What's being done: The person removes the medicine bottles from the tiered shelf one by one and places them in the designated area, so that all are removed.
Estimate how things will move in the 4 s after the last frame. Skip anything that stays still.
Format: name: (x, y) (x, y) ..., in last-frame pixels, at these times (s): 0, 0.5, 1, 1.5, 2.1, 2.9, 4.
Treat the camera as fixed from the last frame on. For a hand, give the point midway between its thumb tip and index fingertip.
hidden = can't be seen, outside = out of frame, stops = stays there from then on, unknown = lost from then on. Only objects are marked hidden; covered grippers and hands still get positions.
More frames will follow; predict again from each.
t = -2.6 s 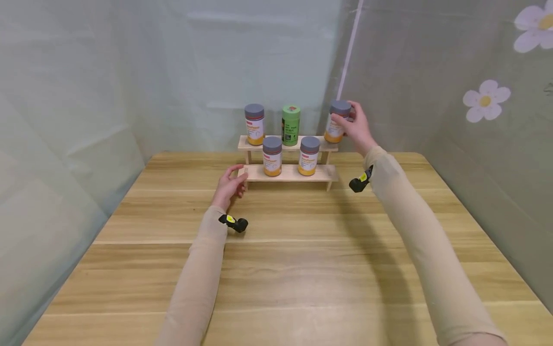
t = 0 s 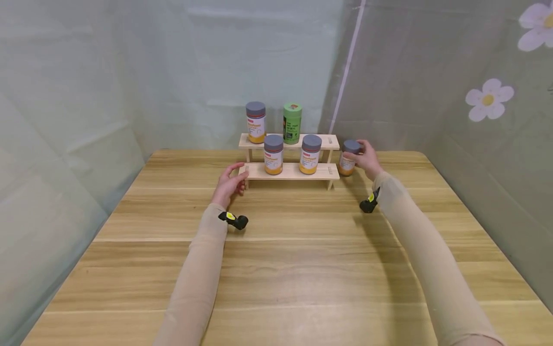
right hand: (341, 146) (342, 147) (342, 147) (351, 141) (350, 135) (340, 128) (309, 110)

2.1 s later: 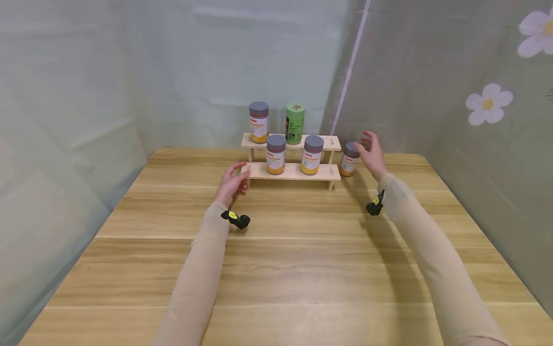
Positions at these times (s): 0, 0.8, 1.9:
right hand: (352, 136) (342, 129) (311, 111)

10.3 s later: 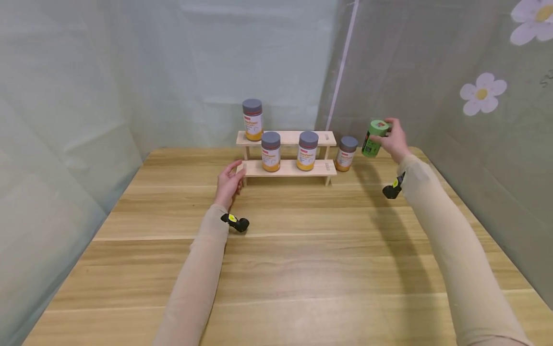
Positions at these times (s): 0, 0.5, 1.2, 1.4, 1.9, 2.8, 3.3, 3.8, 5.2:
green cylindrical bottle: (374, 138) (372, 147) (371, 156) stops
right hand: (370, 126) (367, 137) (365, 146) (364, 146) (364, 145) (368, 140) (363, 132) (352, 128) (308, 113)

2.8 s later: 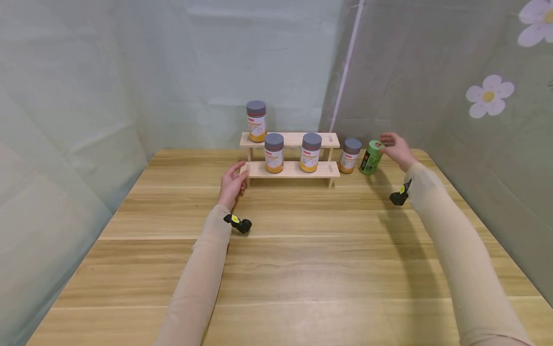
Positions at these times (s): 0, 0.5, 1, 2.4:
right hand: (372, 142) (366, 133) (356, 130) (312, 114)

